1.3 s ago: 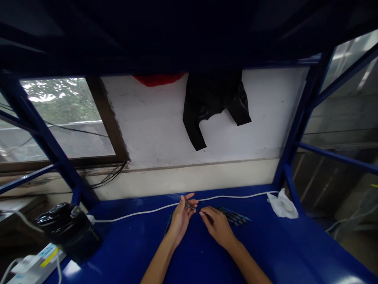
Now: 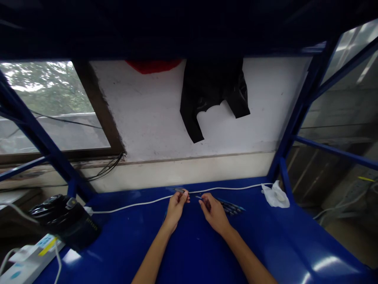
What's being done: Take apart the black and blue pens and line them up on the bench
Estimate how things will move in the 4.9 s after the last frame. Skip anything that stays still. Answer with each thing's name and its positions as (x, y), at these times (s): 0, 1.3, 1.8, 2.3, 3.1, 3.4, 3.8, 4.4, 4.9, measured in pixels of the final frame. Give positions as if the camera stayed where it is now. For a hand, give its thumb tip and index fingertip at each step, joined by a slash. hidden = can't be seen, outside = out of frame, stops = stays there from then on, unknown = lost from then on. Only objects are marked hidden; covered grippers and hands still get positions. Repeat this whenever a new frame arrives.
black and blue pen: (184, 192) (193, 199) stops
left hand: (189, 191)/(189, 192) (200, 202)/(199, 198) (199, 199)/(198, 197) (199, 199)/(198, 197) (196, 197)/(196, 196) (195, 196)/(195, 195) (195, 196)/(195, 195) stops

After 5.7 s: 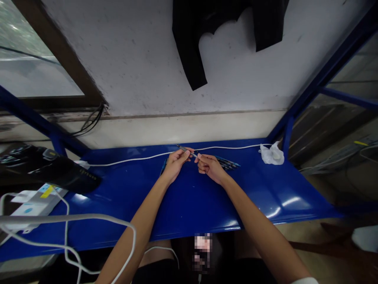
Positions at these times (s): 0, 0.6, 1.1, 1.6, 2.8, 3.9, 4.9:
black and blue pen: (190, 152) (199, 146) (216, 157) (215, 161) (203, 157) (176, 178) (176, 178)
bunch of black and blue pens: (165, 167) (165, 167) (165, 167) hidden (169, 182) stops
left hand: (190, 152)/(193, 151) (180, 146)/(188, 146) (164, 140)/(172, 144) (178, 171)/(181, 162) (165, 209)/(164, 189) (176, 196)/(177, 178) (169, 190)/(168, 175)
right hand: (198, 154)/(197, 162) (208, 147)/(209, 150) (222, 143)/(221, 152) (225, 147)/(225, 157) (204, 153)/(196, 156) (180, 189)/(176, 177) (218, 161)/(217, 163)

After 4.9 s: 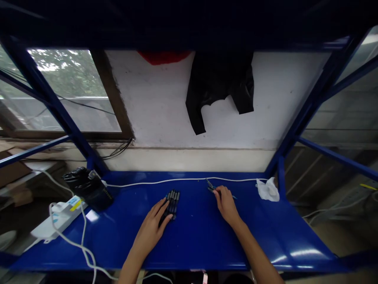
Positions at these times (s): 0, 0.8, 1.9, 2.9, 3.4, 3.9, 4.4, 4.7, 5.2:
black and blue pen: (213, 188) (211, 187) (204, 181) hidden hidden (202, 182) (198, 182) (194, 183) (190, 185)
left hand: (169, 216)/(171, 201) (170, 217)/(173, 204) (158, 222)/(163, 202) (164, 220)/(168, 205) (166, 220)/(167, 206) (182, 205)/(183, 198) (193, 178)/(194, 174) (191, 179)/(191, 178) (191, 179)/(189, 183)
right hand: (215, 191)/(215, 193) (213, 189)/(212, 193) (203, 180)/(201, 186) unknown

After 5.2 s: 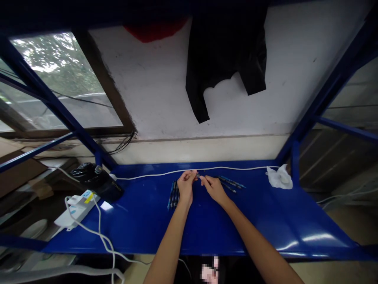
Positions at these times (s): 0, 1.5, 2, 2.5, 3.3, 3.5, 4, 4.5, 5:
black and blue pen: (196, 176) (198, 174) (197, 174) (198, 175) (199, 174) (197, 175) (190, 171) (189, 171) (196, 172)
left hand: (196, 170)/(194, 174) (196, 172)/(196, 168) (193, 170)/(193, 168) (194, 170)/(192, 170) (197, 171)/(195, 169) (197, 171)/(195, 171) (188, 169)/(185, 171) (183, 168)/(182, 169) (199, 172)/(197, 171)
right hand: (201, 177)/(203, 187) (202, 178)/(201, 179) stops

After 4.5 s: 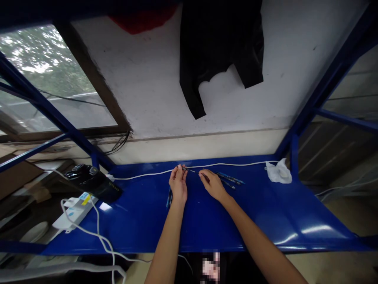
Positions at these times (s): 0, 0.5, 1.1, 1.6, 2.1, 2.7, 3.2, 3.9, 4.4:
black and blue pen: (187, 169) (194, 170) (186, 169) (180, 169) (183, 169) (195, 171) (196, 172) stops
left hand: (181, 167)/(179, 167) (197, 169)/(195, 168) (191, 167)/(191, 170) (181, 166)/(183, 169) (187, 166)/(188, 169) (200, 170)/(199, 173) (200, 170)/(199, 174) (202, 171)/(201, 171) (202, 172)/(201, 170)

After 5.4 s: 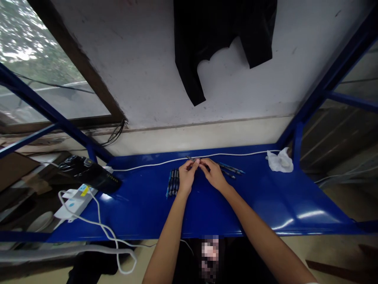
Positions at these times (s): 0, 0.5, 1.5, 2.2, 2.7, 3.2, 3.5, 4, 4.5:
left hand: (200, 160)/(200, 161) (194, 158)/(195, 159) (189, 157)/(190, 158) (190, 157)/(191, 157) (191, 157)/(193, 158) (196, 159)/(198, 158) stops

